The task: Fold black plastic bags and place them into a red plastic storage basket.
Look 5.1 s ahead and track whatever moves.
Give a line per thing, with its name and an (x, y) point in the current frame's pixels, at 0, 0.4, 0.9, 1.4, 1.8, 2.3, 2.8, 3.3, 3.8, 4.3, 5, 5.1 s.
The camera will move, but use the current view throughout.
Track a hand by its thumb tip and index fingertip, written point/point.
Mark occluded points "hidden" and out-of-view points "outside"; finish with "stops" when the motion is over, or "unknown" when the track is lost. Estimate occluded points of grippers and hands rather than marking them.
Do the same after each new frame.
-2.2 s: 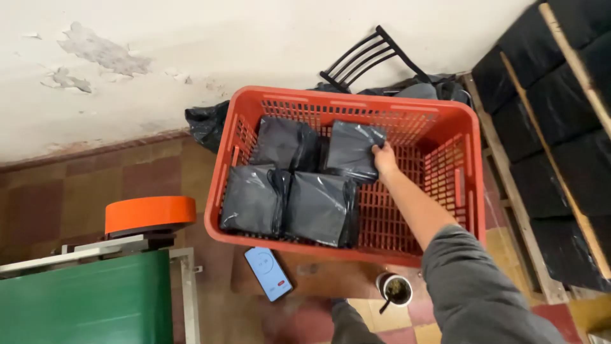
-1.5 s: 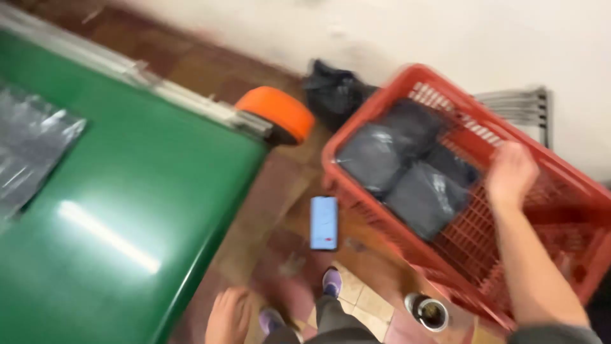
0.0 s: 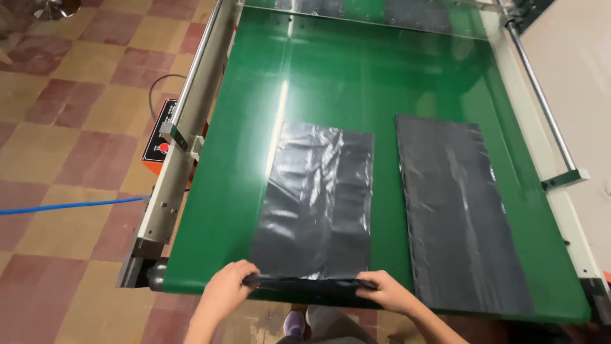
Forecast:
black plastic bag: (317, 205) (333, 186) (334, 184) (324, 201) (320, 201) (340, 221) (342, 221) (344, 209) stops
black plastic bag: (456, 210) (456, 210) (456, 210) (456, 210) (456, 210) (456, 210) (456, 210) (440, 209) (434, 212) (407, 210) (415, 214) (416, 215)
left hand: (252, 282)/(257, 269) (302, 144)/(298, 141) (306, 142)/(295, 130) (258, 169)/(289, 178) (281, 219)/(282, 203) (322, 216)/(320, 223) (331, 200)/(318, 196) (426, 297)/(431, 289) (436, 237)/(430, 235) (390, 146)/(382, 145) (386, 165)/(399, 178) (373, 169)/(394, 181)
right hand: (358, 291)/(360, 288) (379, 162)/(380, 160) (357, 155)/(365, 142) (356, 218)/(354, 213) (349, 223)/(347, 219) (328, 255)/(324, 243) (368, 245)/(364, 240) (468, 311)/(481, 275) (532, 265)/(528, 257) (460, 155)/(463, 149) (481, 179)/(484, 173) (487, 213)/(487, 206)

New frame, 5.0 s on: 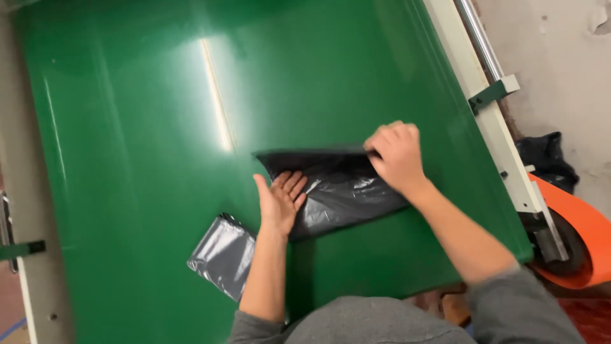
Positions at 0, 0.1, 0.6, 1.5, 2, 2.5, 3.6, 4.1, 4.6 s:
black plastic bag: (224, 255) (224, 255) (224, 255) (224, 255) (235, 267) (237, 262) outside outside hidden
black plastic bag: (336, 189) (337, 190) (340, 192) (393, 193) (254, 238) (255, 239) outside outside hidden
left hand: (259, 173)/(292, 169) (249, 181)/(289, 175) (309, 238)/(306, 228) (363, 185)/(357, 183) (209, 245)/(200, 241) (228, 240)/(216, 230) unknown
right hand: (370, 153)/(368, 147) (387, 195)/(382, 191) (368, 226)/(358, 211) (398, 216)/(397, 208) (250, 268)/(258, 244) (246, 263)/(261, 227) outside outside outside

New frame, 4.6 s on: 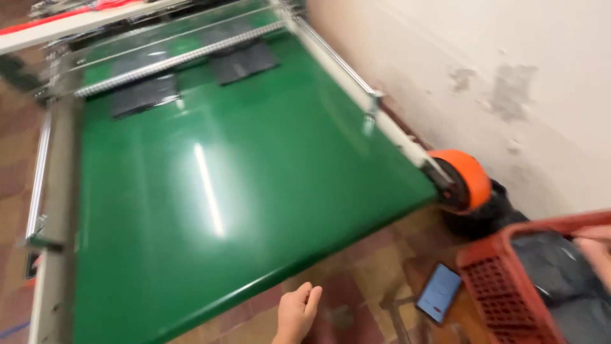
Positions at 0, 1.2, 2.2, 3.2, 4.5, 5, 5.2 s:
black plastic bag: (143, 86) (132, 236) (145, 216) (187, 203) (189, 232) (221, 234) (215, 232)
left hand: (320, 290)/(309, 301) (206, 289)/(196, 271) outside/(150, 325) (167, 204)/(154, 201) (179, 283)/(180, 280) (201, 230)/(194, 236) (200, 227)/(188, 229)
right hand: (581, 244)/(578, 243) (212, 285)/(203, 256) (240, 276)/(231, 276) (209, 185)/(208, 175) (190, 283)/(179, 259) (244, 238)/(239, 238) (249, 246)/(250, 243)

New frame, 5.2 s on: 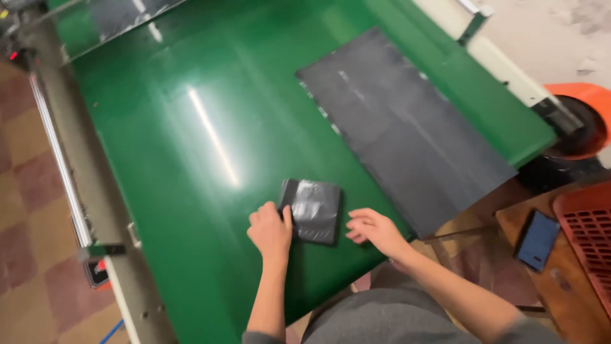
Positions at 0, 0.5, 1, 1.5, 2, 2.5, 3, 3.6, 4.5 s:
black plastic bag: (403, 129) (389, 137) (382, 138) (372, 146) (380, 151) (382, 146) (408, 149) (432, 138) (320, 203)
left hand: (289, 206)/(275, 210) (420, 230)/(427, 211) (350, 118)/(347, 125) (322, 106)/(309, 112) (311, 150)/(343, 141) (385, 184)/(379, 170) (408, 133)/(408, 152) (418, 116)/(411, 115) (297, 200)/(276, 194)
right hand: (356, 223)/(350, 217) (490, 202)/(468, 168) (431, 80)/(429, 75) (375, 83)/(372, 68) (430, 109)/(426, 104) (434, 139)/(430, 135) (428, 175)/(420, 170) (446, 148)/(448, 151) (322, 214)/(327, 187)

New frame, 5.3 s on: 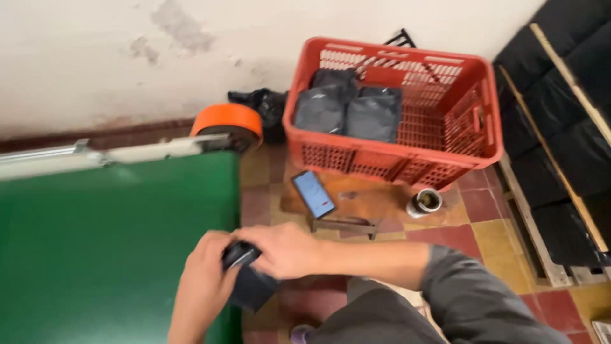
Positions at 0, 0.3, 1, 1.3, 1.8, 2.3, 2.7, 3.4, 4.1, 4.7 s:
black plastic bag: (248, 277) (373, 104) (378, 110) (375, 112) (370, 118) hidden hidden hidden hidden hidden
black plastic bag: (248, 272) (370, 104) (375, 113) (371, 116) (367, 122) (370, 84) hidden hidden hidden hidden
left hand: (237, 263)/(231, 239) (368, 123)/(371, 102) (374, 104)/(392, 90) (372, 115)/(391, 91) (370, 126)/(384, 104) (337, 123)/(319, 113) outside outside outside outside
right hand: (253, 262)/(236, 233) (401, 101)/(402, 98) (391, 109)/(398, 108) (381, 115)/(389, 111) (383, 117)/(389, 116) (385, 72)/(382, 78) outside outside outside outside

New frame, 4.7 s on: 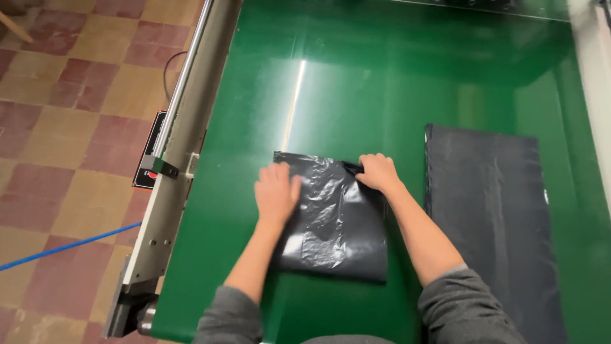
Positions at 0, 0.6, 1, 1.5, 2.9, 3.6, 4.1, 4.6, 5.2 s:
black plastic bag: (331, 218) (292, 272) (329, 293) (340, 275) (349, 267) stops
black plastic bag: (495, 225) (495, 225) (495, 225) (495, 225) (483, 268) (465, 265) (460, 282) (460, 293) (475, 320)
left hand: (299, 178)/(286, 168) (249, 239)/(256, 224) (277, 304)/(271, 299) (315, 243)/(305, 243) (449, 285)/(448, 283) (461, 205)/(446, 190) (417, 228)/(442, 239) (442, 312)/(443, 281) (506, 313)/(487, 325)
right hand: (359, 177)/(363, 166) (346, 286)/(346, 282) (301, 316)/(298, 293) (346, 276)/(340, 273) outside/(590, 315) (532, 230)/(547, 208) (564, 315)/(569, 310) outside outside

